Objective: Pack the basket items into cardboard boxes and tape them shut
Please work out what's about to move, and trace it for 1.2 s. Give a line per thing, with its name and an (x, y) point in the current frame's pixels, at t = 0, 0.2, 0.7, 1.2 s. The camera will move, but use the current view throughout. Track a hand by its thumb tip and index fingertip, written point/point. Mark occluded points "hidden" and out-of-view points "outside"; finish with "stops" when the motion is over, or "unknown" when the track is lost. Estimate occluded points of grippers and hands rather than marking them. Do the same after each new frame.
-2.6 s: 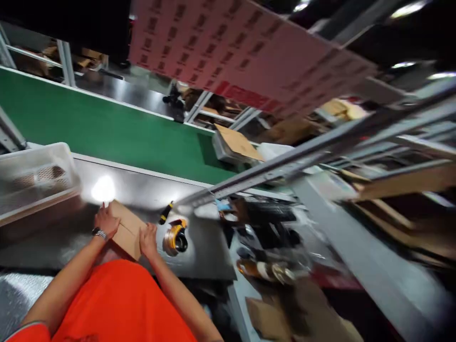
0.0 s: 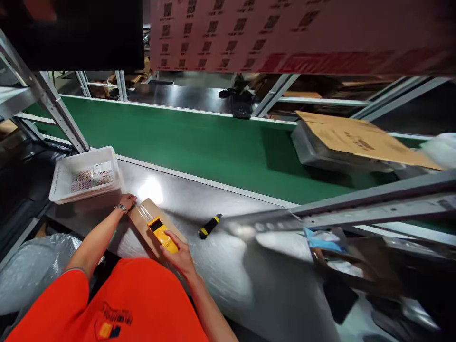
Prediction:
small brown cardboard box: (151, 226) (149, 226) (151, 227) (159, 234)
left hand: (141, 193)/(136, 200) (144, 194)/(139, 200) (142, 210)/(145, 197) (145, 234)/(160, 209)

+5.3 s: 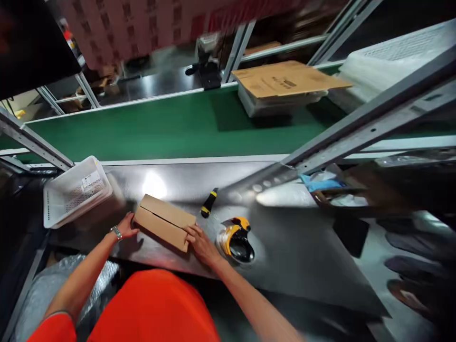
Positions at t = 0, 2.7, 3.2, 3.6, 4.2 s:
small brown cardboard box: (165, 223) hidden (162, 228) (163, 231) (171, 235)
yellow tape dispenser: (237, 241) (173, 238) (171, 236) (169, 233) (214, 269)
right hand: (191, 243)/(184, 238) (174, 250)/(175, 238) (172, 244)/(172, 234) (169, 243)/(169, 232) (218, 282)/(210, 266)

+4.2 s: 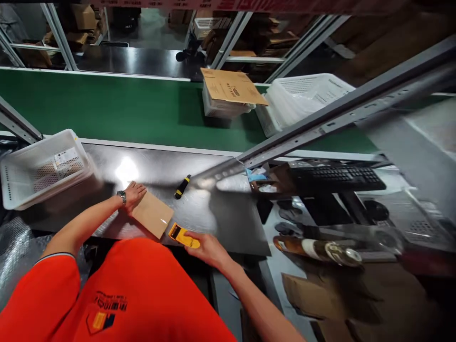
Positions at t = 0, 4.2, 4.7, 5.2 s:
small brown cardboard box: (151, 213) (143, 182) (141, 186) (135, 186)
yellow tape dispenser: (185, 237) (141, 186) (146, 192) (151, 199)
left hand: (141, 212)/(147, 193) (136, 202)/(129, 178) (140, 203)/(130, 181) (127, 183)/(123, 178)
right hand: (187, 246)/(181, 235) (140, 192)/(140, 184) unknown

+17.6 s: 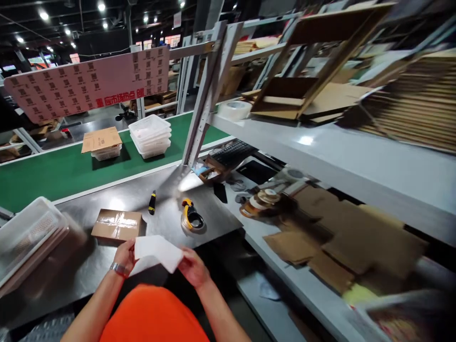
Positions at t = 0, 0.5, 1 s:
white label backing paper: (170, 255) outside hidden
right hand: (181, 251)/(183, 260) outside (292, 276)/(294, 276)

